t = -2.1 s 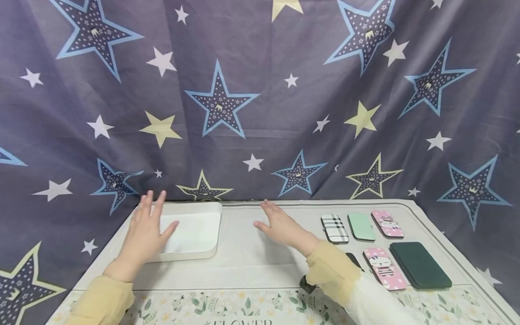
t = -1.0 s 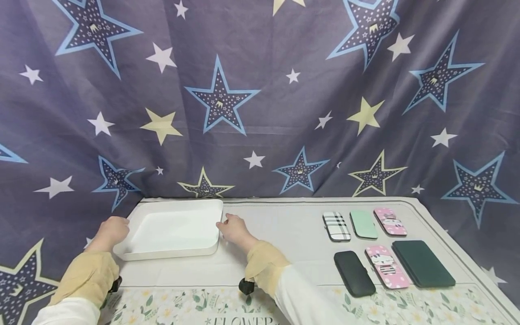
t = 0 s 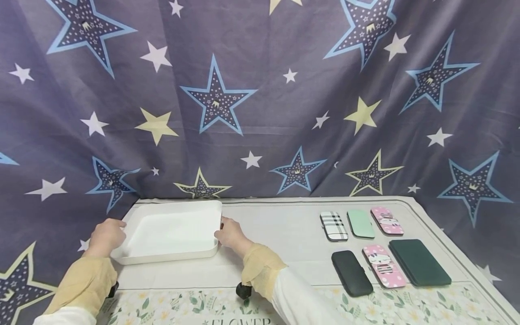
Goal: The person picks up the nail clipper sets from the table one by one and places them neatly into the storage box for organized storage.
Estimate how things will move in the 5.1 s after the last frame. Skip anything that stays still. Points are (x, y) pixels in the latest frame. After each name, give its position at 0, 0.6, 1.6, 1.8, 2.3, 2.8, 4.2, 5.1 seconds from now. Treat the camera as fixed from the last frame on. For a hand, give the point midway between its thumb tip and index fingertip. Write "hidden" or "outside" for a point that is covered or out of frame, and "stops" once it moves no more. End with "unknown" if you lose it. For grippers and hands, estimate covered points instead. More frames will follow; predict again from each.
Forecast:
white plastic tray: (169, 231) (185, 235) (215, 243) (221, 244) (232, 248) (241, 252) (273, 263) (276, 264)
left hand: (117, 228) (129, 235) (158, 242) (164, 243) (174, 246) (184, 250) (216, 259) (219, 249)
right hand: (210, 228) (229, 228) (257, 236) (263, 239) (273, 241) (283, 246) (316, 256) (327, 245)

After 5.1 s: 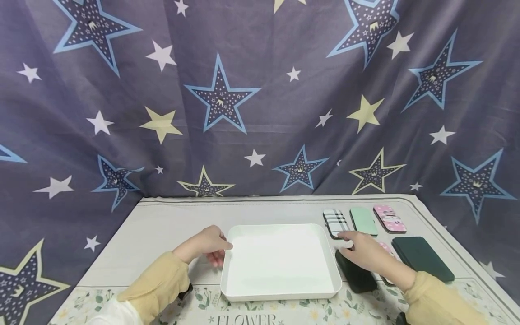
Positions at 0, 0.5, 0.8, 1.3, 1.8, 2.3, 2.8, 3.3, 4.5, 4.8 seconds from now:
black nail clipper case: (356, 272) (356, 272) (353, 270) (352, 270) (351, 269) (353, 264) (346, 246) (325, 230) (287, 249) (280, 252)
right hand: (331, 242) (342, 250) (341, 255) (341, 256) (342, 254) (342, 249) (335, 234) (318, 215) (280, 234) (272, 237)

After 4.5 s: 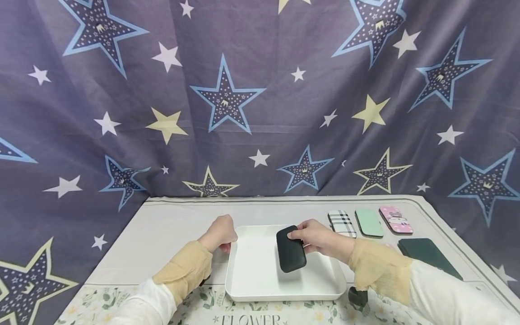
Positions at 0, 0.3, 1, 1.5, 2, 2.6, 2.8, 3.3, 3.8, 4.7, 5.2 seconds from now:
black nail clipper case: (291, 249) (283, 252) (262, 254) (255, 253) stops
right hand: (284, 234) (276, 237) (256, 241) (250, 241) (250, 242) (252, 245) (253, 245) (254, 246) (254, 243) (267, 217) (303, 212)

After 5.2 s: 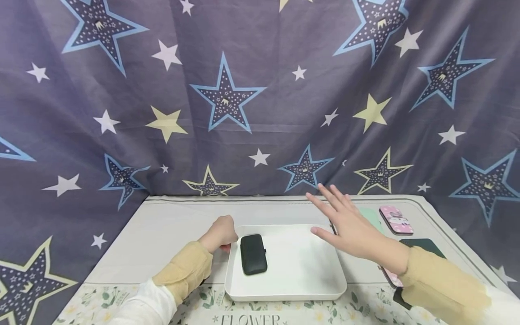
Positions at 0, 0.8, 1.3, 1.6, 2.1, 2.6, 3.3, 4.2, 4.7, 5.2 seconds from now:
pink cartoon nail clipper case: (394, 276) (394, 276) (394, 276) (394, 276) (394, 276) (394, 276) (390, 265) (391, 265) (391, 264) (386, 259)
right hand: (303, 211) (350, 214) (358, 229) (362, 235) (369, 245) (370, 246) (373, 246) (378, 246) (379, 245) (375, 242)

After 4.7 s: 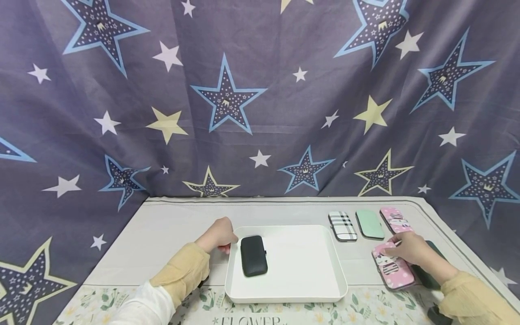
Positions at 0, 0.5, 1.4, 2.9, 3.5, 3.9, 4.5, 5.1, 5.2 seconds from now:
pink cartoon nail clipper case: (393, 266) (389, 261) (365, 247) (307, 228) (289, 234) (285, 240) (282, 248) (282, 253) (283, 253)
right hand: (379, 247) (376, 243) (353, 228) (298, 211) (281, 218) (278, 225) (276, 233) (279, 239) (279, 239)

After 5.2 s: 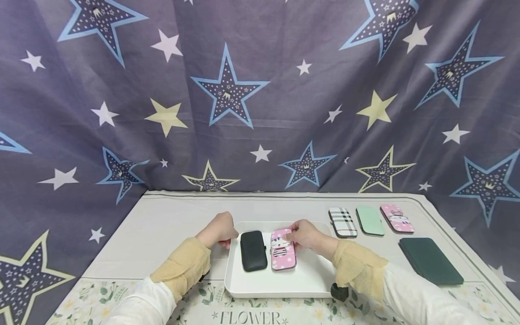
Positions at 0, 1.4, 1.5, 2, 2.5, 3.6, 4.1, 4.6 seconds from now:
right hand: (279, 235) (281, 237) (281, 238) (283, 232) (282, 212) (341, 190) (369, 190) (395, 198)

